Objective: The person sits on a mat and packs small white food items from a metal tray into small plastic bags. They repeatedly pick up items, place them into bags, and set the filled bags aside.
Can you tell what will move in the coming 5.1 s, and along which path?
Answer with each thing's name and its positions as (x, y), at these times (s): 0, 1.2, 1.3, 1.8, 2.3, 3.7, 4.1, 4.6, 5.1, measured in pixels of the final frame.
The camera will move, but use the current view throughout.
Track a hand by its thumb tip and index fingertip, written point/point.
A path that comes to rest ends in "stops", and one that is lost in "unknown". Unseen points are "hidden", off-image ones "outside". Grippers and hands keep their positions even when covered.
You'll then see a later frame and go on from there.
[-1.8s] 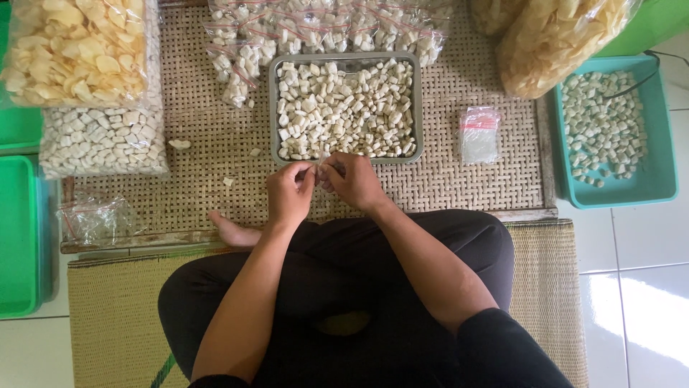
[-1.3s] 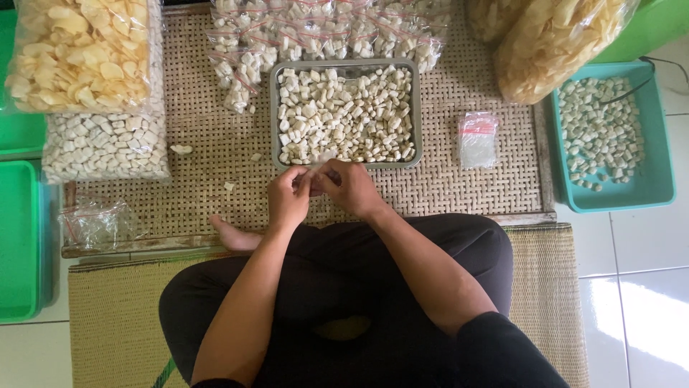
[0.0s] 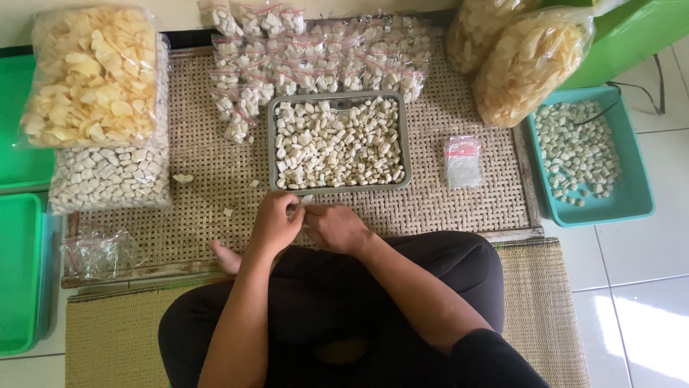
small clear zip bag: (303, 205) (268, 201) (261, 201) (259, 199) (269, 201) (261, 196) (262, 196) (232, 192) (241, 190)
left hand: (301, 208)/(301, 214) (241, 179)/(265, 185) (234, 181)/(260, 187) (224, 182)/(258, 183) (248, 177)/(271, 187) (236, 173)/(258, 179) (238, 174)/(260, 180) (186, 187)/(224, 172) (179, 204)/(231, 166)
right hand: (312, 226)/(323, 230) (382, 161)/(372, 150) (383, 163)/(375, 156) (278, 206)/(269, 206) (280, 223)/(273, 203) (349, 163)/(348, 148) (346, 162)/(342, 153) (269, 199)/(267, 187) (258, 214)/(261, 210)

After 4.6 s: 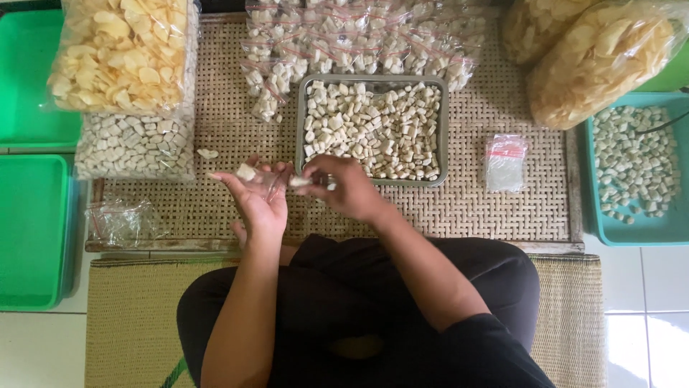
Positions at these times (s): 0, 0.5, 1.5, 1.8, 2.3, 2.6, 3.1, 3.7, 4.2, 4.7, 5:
small clear zip bag: (262, 178) (272, 178) (272, 176) (273, 176) (275, 175) (276, 175) (285, 179) (284, 180) (281, 175) (289, 174) (290, 171)
small white food piece: (299, 181) (288, 180) (268, 178) (270, 178) (271, 177) (274, 176) (281, 178) hidden hidden hidden hidden
small white food piece: hidden hidden hidden hidden hidden hidden (324, 187) (296, 195) (296, 198) (303, 186) hidden
left hand: (216, 170)/(255, 156) (209, 189)/(264, 151) (234, 163)/(271, 160) (236, 163)/(273, 160) (238, 163)/(275, 157) (238, 165)/(278, 157) (244, 163)/(285, 157) (259, 168)/(295, 172) (250, 161)/(282, 164) (264, 165)/(300, 165) (270, 160)/(301, 158)
right hand: (301, 190)/(300, 177) (289, 205)/(291, 201) (383, 139)/(378, 128) (377, 140)/(371, 125) (358, 139)/(353, 135) (339, 131)/(329, 124) (338, 185)/(332, 182) (305, 202)/(302, 206) (309, 201)/(305, 207) (312, 191)/(309, 196) (309, 187)/(305, 188)

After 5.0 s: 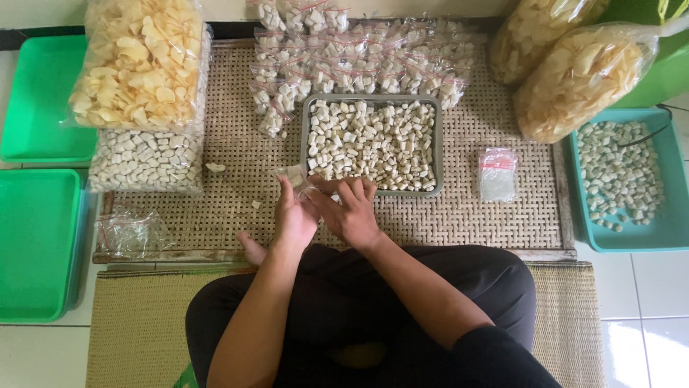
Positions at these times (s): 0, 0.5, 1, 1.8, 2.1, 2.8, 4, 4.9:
small clear zip bag: (297, 181) (319, 185) (288, 192) (282, 184) (282, 184) (279, 186) (290, 183) (276, 186)
left hand: (278, 172)/(307, 170) (318, 179)/(330, 182) (279, 173)/(296, 181) (248, 182)/(289, 168) (248, 183)/(291, 169) (241, 189)/(284, 170) (255, 176)/(297, 169) (243, 188)/(280, 174)
right hand: (316, 195)/(311, 196) (335, 188)/(330, 187) (360, 166)/(349, 156) (370, 174)/(367, 170) (346, 172)/(336, 173) (347, 186)/(337, 184) (306, 195)/(320, 191) (352, 166)/(340, 160)

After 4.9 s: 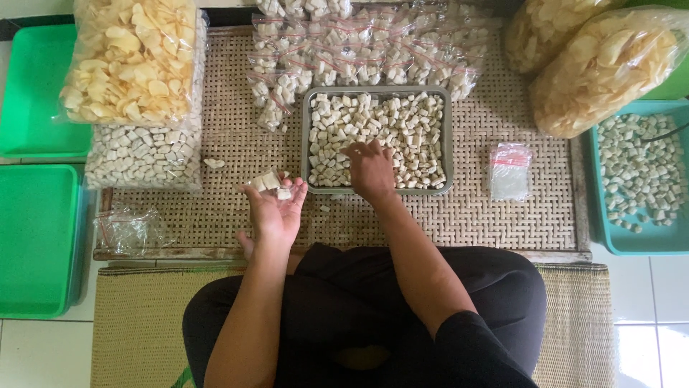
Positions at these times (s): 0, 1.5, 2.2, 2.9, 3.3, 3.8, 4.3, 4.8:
small clear zip bag: (273, 185) (280, 178) (360, 248) (355, 276) (375, 289) (388, 230) (279, 164) (287, 175)
left hand: (239, 187)/(278, 173) (253, 179)/(285, 161) (364, 254)/(362, 239) (346, 255)/(362, 255) (396, 291)/(400, 283) (424, 214)/(411, 234) (233, 137)/(293, 140) (235, 155)/(314, 151)
right hand: (355, 161)/(343, 154) (281, 205)/(280, 195) (372, 250)/(372, 242) (358, 265)/(354, 262) (385, 259)/(378, 260) (411, 213)/(397, 212) (366, 144)/(361, 138) (354, 161)/(363, 155)

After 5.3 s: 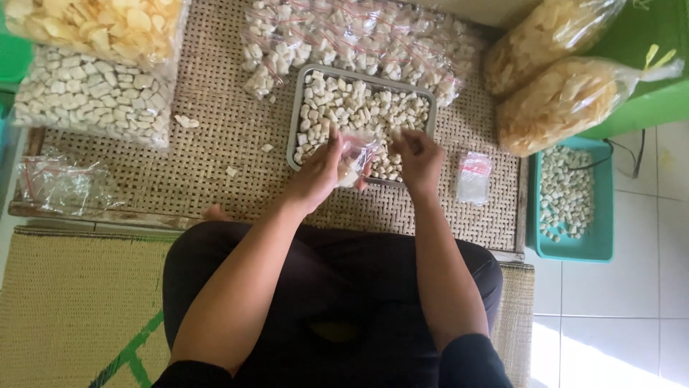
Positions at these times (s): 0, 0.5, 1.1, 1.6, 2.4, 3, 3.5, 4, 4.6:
small clear zip bag: (355, 158) (362, 183) (363, 185) (364, 175) (318, 132) (315, 129) (337, 142) (347, 158) (342, 158)
left hand: (328, 126)/(378, 151) (359, 146)/(377, 184) (357, 141)/(380, 192) (387, 188)/(382, 184) (288, 101)/(334, 120) (291, 102)/(335, 106) (324, 117)/(349, 135) (350, 130)/(361, 155) (373, 152)/(370, 165)
right hand: (394, 135)/(397, 132) (374, 167)/(380, 163) (368, 173)/(368, 164) (371, 162)/(370, 158) (404, 152)/(399, 144) (355, 150)/(341, 139) (353, 126)/(369, 108) (363, 147)/(362, 146) (355, 149)/(355, 150)

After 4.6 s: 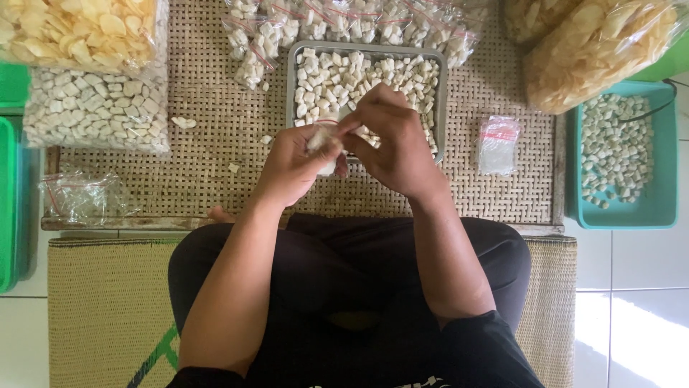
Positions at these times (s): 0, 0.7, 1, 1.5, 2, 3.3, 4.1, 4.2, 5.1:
small clear zip bag: (324, 148) (327, 156) (293, 135) (300, 134) (326, 154) (332, 166) (307, 135) (310, 139) (332, 163)
left hand: (354, 139)/(356, 152) (354, 151)/(362, 159) (309, 118)/(327, 129) (245, 98)/(331, 116) (304, 116)/(351, 150) (327, 130)/(350, 166) (269, 103)/(326, 112) (271, 108)/(331, 116) (328, 131)/(360, 151)
right hand: (340, 134)/(340, 136) (344, 133)/(337, 136) (401, 96)/(394, 91) (387, 137)/(382, 135) (346, 129)/(345, 126) (337, 140)/(326, 143) (363, 139)/(349, 134) (361, 138)/(354, 133) (337, 144)/(339, 137)

